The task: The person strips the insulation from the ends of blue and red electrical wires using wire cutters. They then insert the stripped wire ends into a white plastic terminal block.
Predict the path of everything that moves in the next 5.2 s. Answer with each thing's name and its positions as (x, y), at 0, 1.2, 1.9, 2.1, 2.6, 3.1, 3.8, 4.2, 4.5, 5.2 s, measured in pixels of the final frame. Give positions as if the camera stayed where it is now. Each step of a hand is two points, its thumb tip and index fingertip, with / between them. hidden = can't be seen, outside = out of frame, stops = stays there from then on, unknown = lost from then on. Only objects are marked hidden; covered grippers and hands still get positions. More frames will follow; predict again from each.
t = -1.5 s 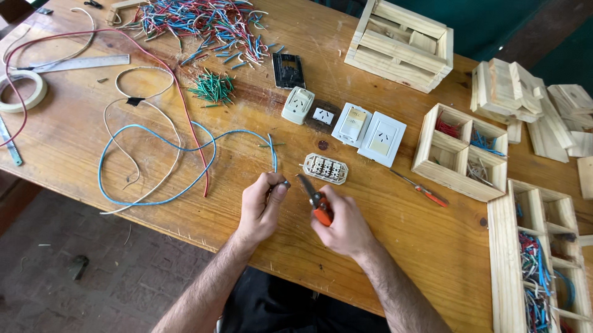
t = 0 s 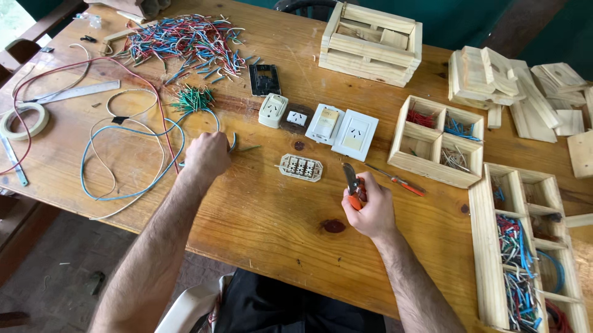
orange-handled wire cutters: (354, 189) (355, 188) (353, 190) (353, 189) (350, 190) (352, 189) (343, 192) stops
short blue wire piece: (233, 144) (294, 164) (295, 164) (291, 159) (322, 155) (328, 160) (322, 164) stops
left hand: (228, 155)/(224, 158) (288, 167)/(294, 141) (287, 166)/(292, 149) (287, 160)/(291, 146) (312, 161)/(306, 153) (325, 173)/(316, 154) (327, 164)/(329, 161) (325, 164)/(328, 165) stops
right hand: (350, 192)/(354, 188) (345, 189)/(350, 189) (344, 191)/(348, 191) (345, 190)/(349, 191) (337, 194)/(342, 191) (341, 191)/(347, 193) (335, 201)/(345, 192) stops

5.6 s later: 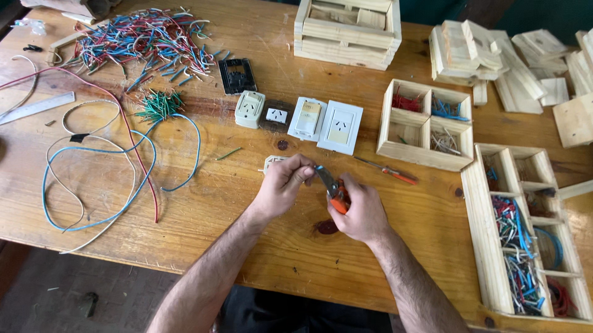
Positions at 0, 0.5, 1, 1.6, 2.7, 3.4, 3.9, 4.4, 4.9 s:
short blue wire piece: (308, 170) (304, 171) (298, 186) (300, 181) (306, 168) stops
left hand: (311, 168)/(313, 179) (314, 170)/(314, 175) (309, 171)/(311, 183) (313, 166)/(318, 179) (316, 167)/(314, 164) (313, 168)/(316, 167) (316, 169)/(312, 163) (314, 166)/(312, 169) (309, 164)/(319, 175)

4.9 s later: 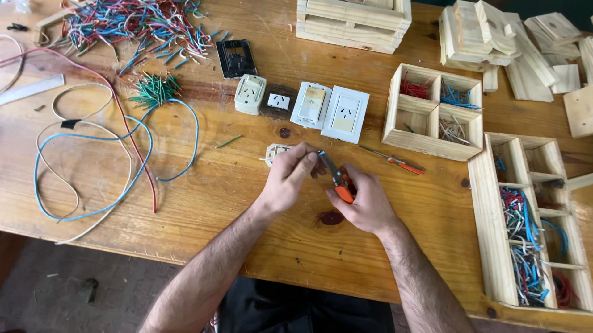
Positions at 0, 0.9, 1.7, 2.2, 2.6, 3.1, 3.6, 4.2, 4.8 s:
orange-handled wire cutters: (341, 180) (341, 183) (345, 179) (357, 175) (358, 171) (347, 180) stops
short blue wire piece: (314, 155) (317, 157) (315, 159) (297, 137) (311, 142) (322, 154) (321, 154) (313, 161) (315, 155)
left hand: (314, 154)/(324, 165) (314, 155)/(321, 168) (311, 155)/(317, 169) (290, 135)/(301, 147) (305, 143)/(315, 147) (319, 154)/(326, 160) (324, 157)/(321, 152) (317, 158)/(320, 166) (321, 155)/(319, 150)
right hand: (328, 191)/(340, 187) (329, 198)/(336, 194) (329, 198)/(334, 196) (357, 193)/(368, 174) (353, 189)/(358, 166) (340, 195)/(342, 186) (337, 194)/(345, 192) (338, 194)/(349, 192) (335, 191)/(343, 192)

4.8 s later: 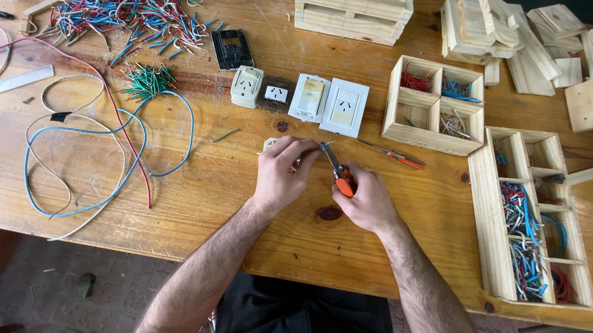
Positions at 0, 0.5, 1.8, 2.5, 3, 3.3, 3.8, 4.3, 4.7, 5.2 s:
left hand: (320, 150)/(318, 145) (315, 151)/(316, 156) (318, 150)/(318, 157) (317, 155)/(319, 161) (318, 152)/(324, 163) (316, 150)/(320, 156) (312, 150)/(321, 156) (313, 151)/(324, 151) (323, 159)/(320, 155) (319, 154)/(321, 141)

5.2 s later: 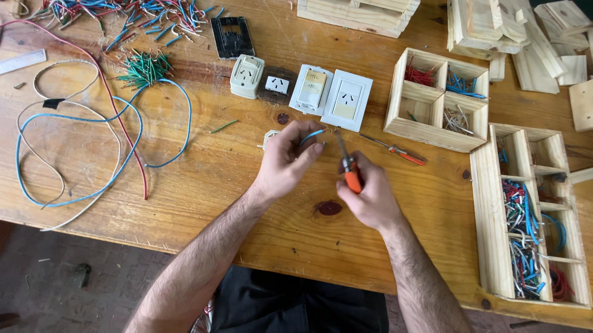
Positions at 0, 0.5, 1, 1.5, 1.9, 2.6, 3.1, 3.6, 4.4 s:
orange-handled wire cutters: (349, 167) (342, 174) (341, 178) (341, 181) (342, 181) (352, 163) (347, 168) (345, 172) (304, 214)
short blue wire piece: (311, 136) (317, 144) (311, 150) (309, 153) (306, 154) (294, 137) (310, 135) (318, 142) (200, 93)
left hand: (320, 147)/(322, 133) (325, 147)/(333, 136) (324, 151)/(318, 145) (323, 153)/(311, 150) (326, 152)/(313, 148) (302, 135)/(305, 137) (307, 138)/(317, 141) (320, 144)/(324, 150) (200, 98)/(214, 98)
right hand: (339, 183)/(341, 174) (336, 188)/(336, 180) (334, 193)/(335, 190) (333, 195)/(335, 191) (333, 195)/(334, 190) (350, 181)/(361, 171) (344, 186)/(347, 174) (343, 188)/(345, 178) (297, 221)/(309, 204)

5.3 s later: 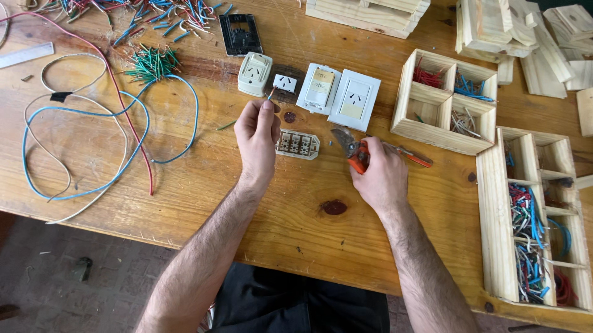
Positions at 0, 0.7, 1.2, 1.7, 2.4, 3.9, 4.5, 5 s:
orange-handled wire cutters: (355, 154) (358, 163) (352, 172) stops
short blue wire piece: (268, 100) (320, 130) (329, 141) stops
left hand: (266, 102)/(276, 111) (320, 133)/(327, 140) (329, 145)/(330, 153) (330, 148)/(331, 155) (334, 151)/(332, 147) (332, 147)/(329, 140) (322, 145)/(325, 160) (337, 149)/(331, 137)
right hand: (356, 162)/(364, 147) (354, 172)/(359, 163) (346, 182)/(352, 178) (346, 184)/(352, 181) stops

